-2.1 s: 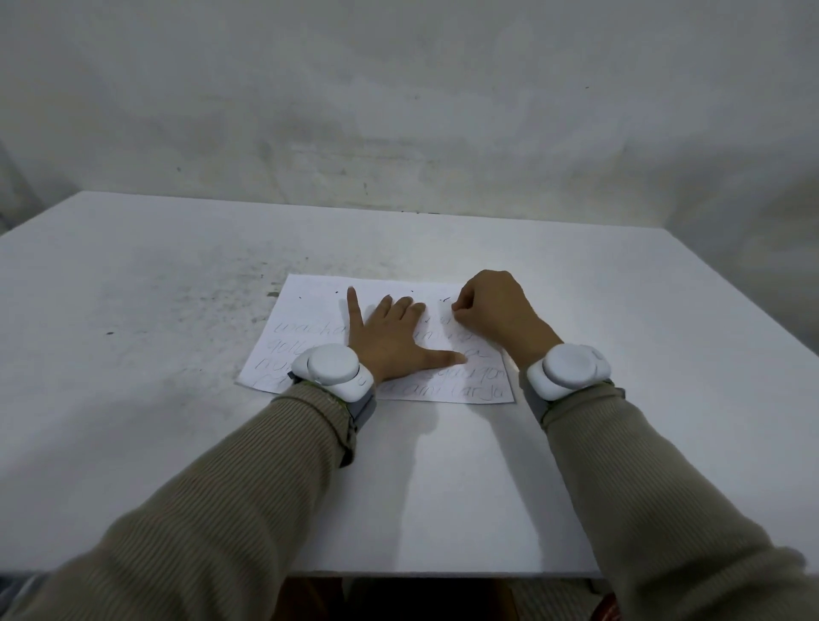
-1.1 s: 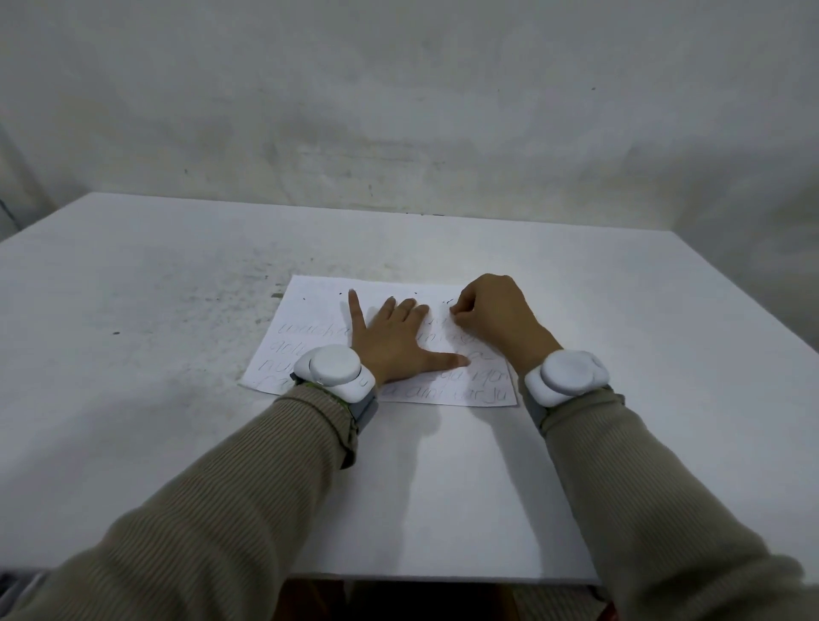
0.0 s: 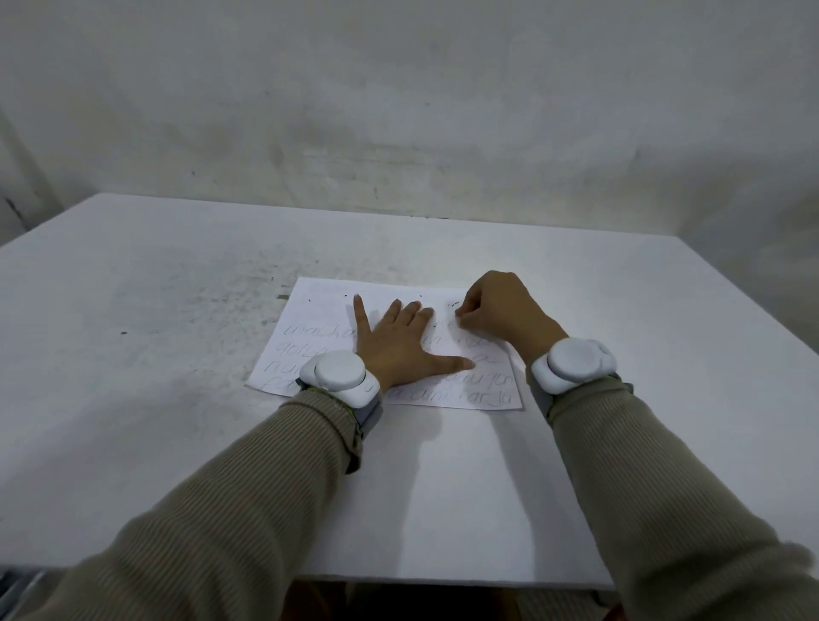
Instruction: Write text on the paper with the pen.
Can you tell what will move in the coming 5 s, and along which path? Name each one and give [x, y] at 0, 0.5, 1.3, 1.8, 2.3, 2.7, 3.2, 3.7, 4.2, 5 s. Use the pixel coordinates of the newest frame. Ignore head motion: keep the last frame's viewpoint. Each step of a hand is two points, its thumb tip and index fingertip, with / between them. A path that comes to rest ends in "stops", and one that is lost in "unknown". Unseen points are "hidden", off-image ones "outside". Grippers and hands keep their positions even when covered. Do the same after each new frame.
small eraser: [457, 318] [449, 324] [444, 330] [438, 333] [447, 317] [450, 319] [450, 321] [449, 321] [438, 315] [421, 321]
left hand: [471, 360]/[431, 304] [473, 360]/[433, 304] [473, 360]/[435, 306] [471, 358]/[433, 306] [472, 359]/[433, 305] [471, 359]/[431, 302] [473, 357]/[431, 301] [461, 354]/[412, 292] [423, 356]/[382, 308] [423, 361]/[397, 309]
right hand: [464, 315]/[470, 324] [457, 322]/[462, 326] [454, 325]/[456, 329] [447, 328]/[452, 334] [452, 315]/[456, 323] [455, 317]/[463, 324] [454, 321]/[457, 323] [452, 322]/[456, 317] [447, 314]/[444, 315] [432, 323]/[432, 331]

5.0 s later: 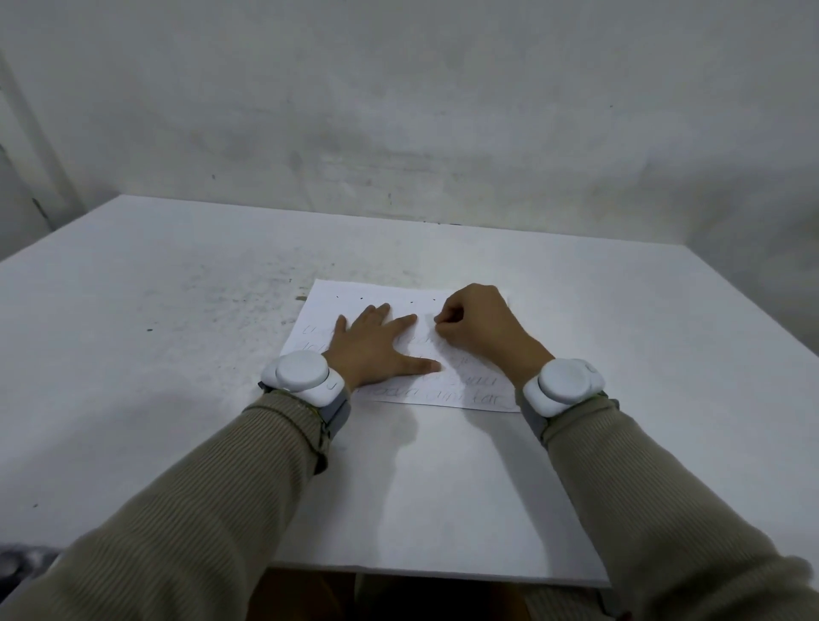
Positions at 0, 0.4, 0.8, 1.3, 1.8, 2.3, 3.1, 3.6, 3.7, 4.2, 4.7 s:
small eraser: [436, 324] [432, 328] [440, 332] [466, 318] [462, 329] [473, 336] [500, 336] [501, 340] [498, 345] [507, 336] [496, 345]
right hand: [447, 326]/[447, 333] [444, 327]/[441, 334] [454, 331]/[454, 338] [475, 318]/[475, 326] [475, 330]/[480, 342] [486, 336]/[489, 345] [509, 337]/[508, 339] [513, 341]/[509, 345] [511, 344]/[507, 348] [517, 334]/[518, 337] [508, 344]/[506, 345]

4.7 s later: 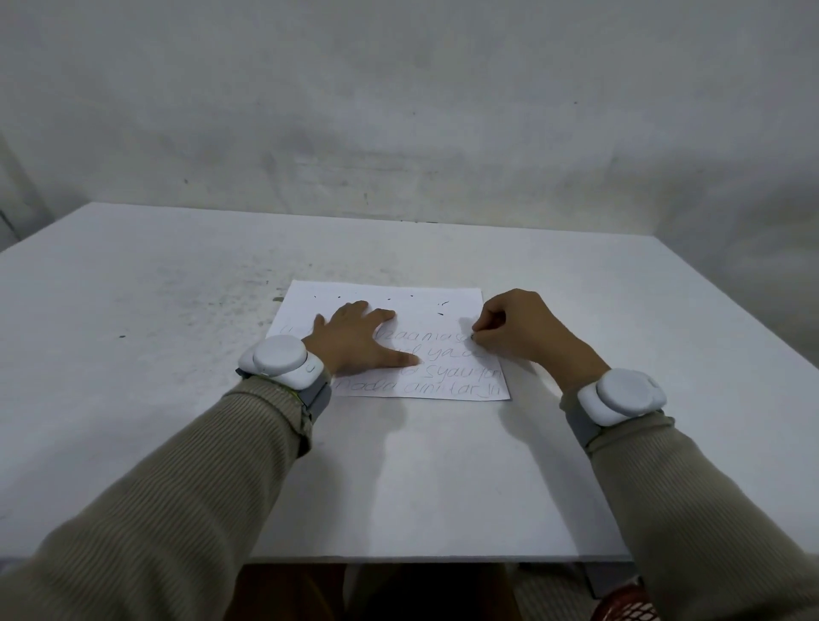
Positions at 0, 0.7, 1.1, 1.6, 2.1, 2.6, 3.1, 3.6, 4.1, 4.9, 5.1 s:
small eraser: [472, 337] [468, 336] [464, 340] [475, 330] [471, 336] [474, 334] [480, 331] [474, 332] [477, 332] [473, 320] [472, 335]
right hand: [484, 335]/[482, 337] [481, 334]/[479, 337] [475, 337]/[473, 339] [485, 329]/[485, 331] [483, 334]/[480, 335] [485, 330]/[486, 332] [490, 328]/[489, 328] [487, 326]/[482, 327] [486, 326]/[481, 325] [483, 317]/[483, 315] [485, 327]/[479, 329]

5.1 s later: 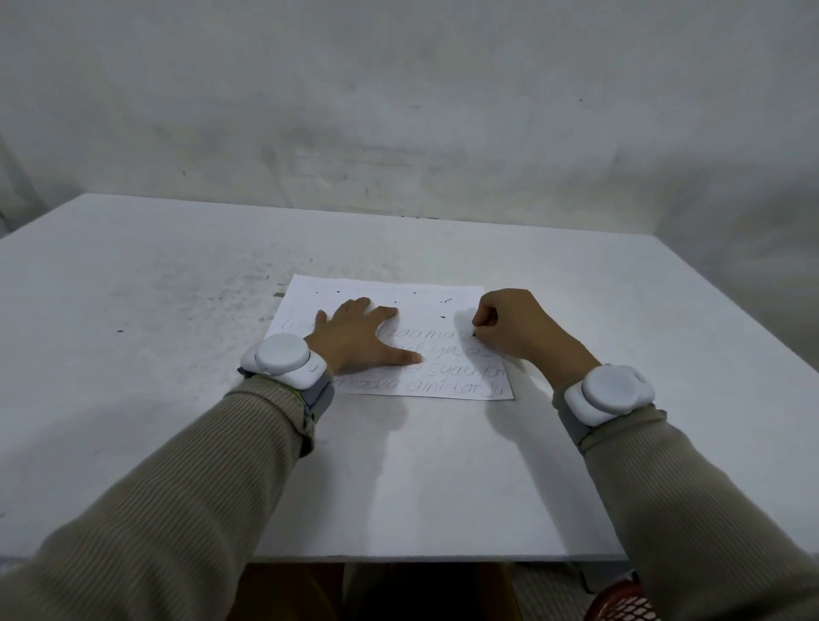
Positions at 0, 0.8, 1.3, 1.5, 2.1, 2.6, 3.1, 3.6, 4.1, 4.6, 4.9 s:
small eraser: [475, 333] [469, 331] [464, 333] [464, 334] [466, 327] [468, 329] [459, 336] [465, 331] [459, 332] [451, 335] [451, 337]
right hand: [487, 325]/[482, 327] [483, 322]/[476, 324] [480, 324]/[474, 328] [477, 325]/[474, 327] [481, 323]/[480, 331] [485, 324]/[480, 331] [473, 325]/[466, 330] [476, 324]/[472, 333] [469, 324]/[467, 327] [464, 329]/[465, 330] [461, 332]/[458, 332]

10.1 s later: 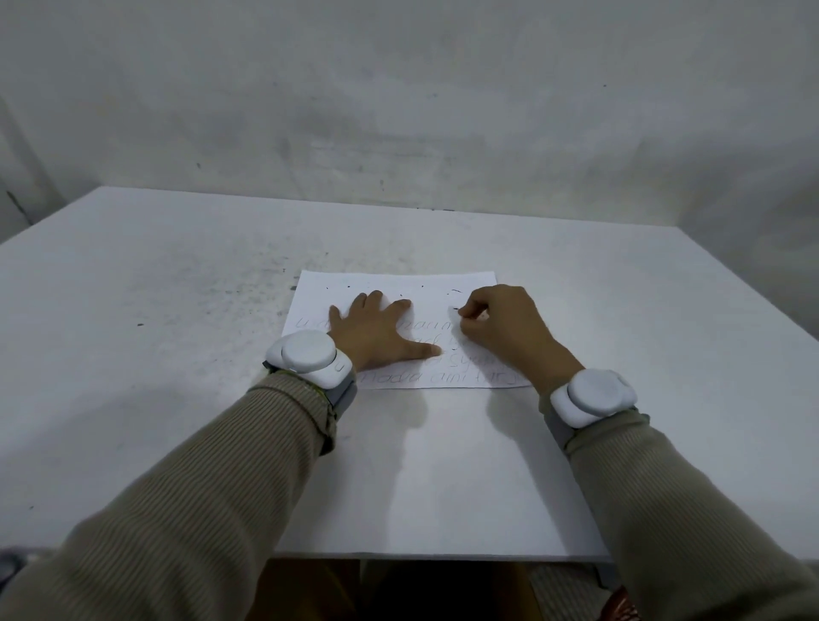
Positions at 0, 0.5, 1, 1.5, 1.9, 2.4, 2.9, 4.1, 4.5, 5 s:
small eraser: [461, 320] [462, 315] [451, 326] [452, 317] [455, 313] [449, 327] [451, 313] [447, 316] [441, 324] [442, 323]
right hand: [472, 319]/[465, 318] [470, 315]/[468, 317] [465, 323]/[458, 326] [462, 316]/[455, 317] [465, 308]/[459, 310] [459, 319]/[452, 320] [461, 308]/[455, 311] [459, 314]/[451, 315] [449, 321]/[443, 321] [454, 320]/[450, 322]

